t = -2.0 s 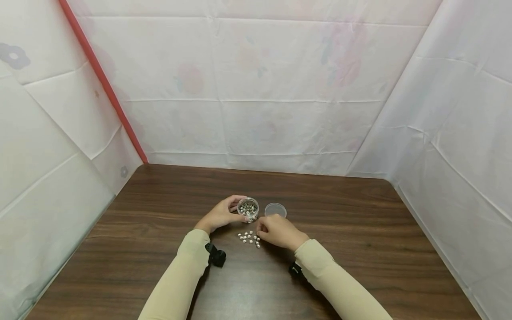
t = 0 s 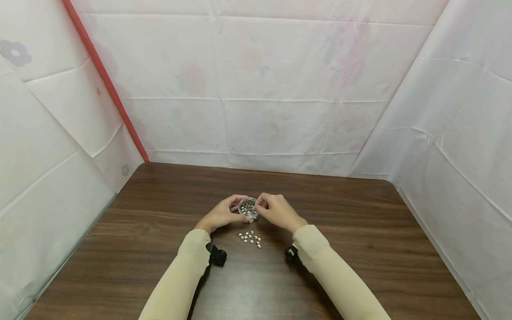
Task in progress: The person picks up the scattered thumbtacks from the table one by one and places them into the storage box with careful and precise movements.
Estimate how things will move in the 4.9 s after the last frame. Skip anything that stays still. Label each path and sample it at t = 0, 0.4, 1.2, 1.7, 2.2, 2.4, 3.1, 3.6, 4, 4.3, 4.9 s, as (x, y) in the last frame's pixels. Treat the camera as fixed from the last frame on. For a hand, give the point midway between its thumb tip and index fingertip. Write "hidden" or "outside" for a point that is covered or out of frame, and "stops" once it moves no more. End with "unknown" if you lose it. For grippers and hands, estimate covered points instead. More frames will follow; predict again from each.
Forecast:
right hand: (249, 208) (247, 206) (243, 204) (248, 212) (251, 221) (252, 228) (252, 238) stops

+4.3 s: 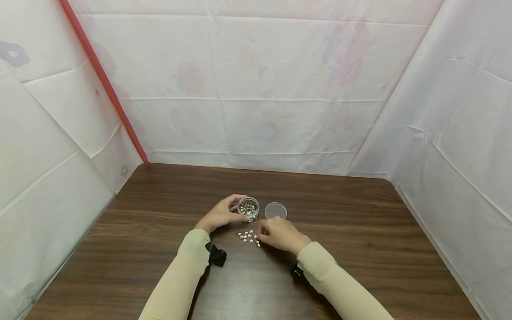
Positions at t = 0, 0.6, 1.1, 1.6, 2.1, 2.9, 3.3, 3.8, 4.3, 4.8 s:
silver thumbtack: (258, 237) (258, 237) (259, 235) (258, 230) (258, 223) (257, 212) (255, 207) (252, 205) hidden hidden
right hand: (252, 237) (252, 236) (253, 235) (253, 230) (252, 225) (251, 213) (248, 209) (244, 207) (242, 205) (247, 212)

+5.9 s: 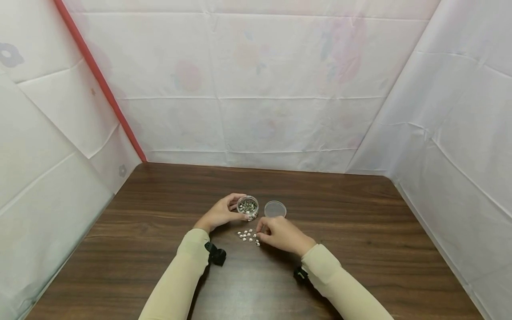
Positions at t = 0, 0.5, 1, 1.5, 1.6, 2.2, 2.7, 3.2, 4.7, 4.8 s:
silver thumbtack: (258, 244) (257, 245) (257, 245) (258, 246) (258, 246) (260, 246) (260, 238) (259, 218) (250, 203) (250, 203)
right hand: (251, 236) (251, 245) (252, 247) (253, 247) (253, 247) (254, 248) (253, 240) (252, 219) (243, 204) (243, 205)

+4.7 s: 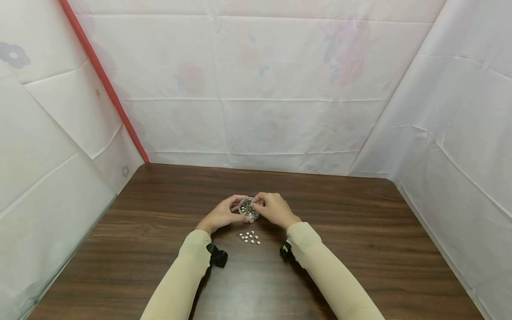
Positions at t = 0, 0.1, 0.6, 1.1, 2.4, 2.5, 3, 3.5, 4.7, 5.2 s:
silver thumbtack: (258, 243) (258, 243) (258, 243) (258, 243) (259, 244) (259, 244) (260, 243) (261, 241) (262, 217) (257, 209)
right hand: (245, 206) (245, 206) (249, 215) (253, 231) (252, 245) (252, 245) (253, 244) (254, 243) (255, 218) (250, 211)

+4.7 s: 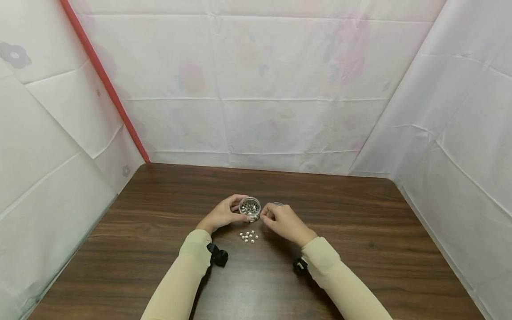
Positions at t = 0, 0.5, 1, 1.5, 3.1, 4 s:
silver thumbtack: (262, 217) (257, 209) (253, 206) hidden hidden hidden
right hand: (255, 218) (250, 210) (247, 208) (248, 208) (249, 235) (252, 236)

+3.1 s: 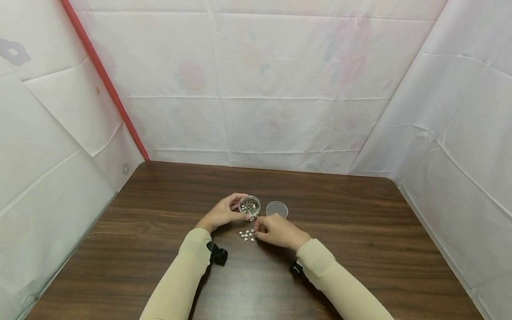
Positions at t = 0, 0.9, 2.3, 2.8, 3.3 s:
silver thumbtack: (256, 235) (256, 236) (256, 219) (256, 209) (252, 207)
right hand: (249, 234) (252, 235) (250, 219) (249, 210) (247, 208)

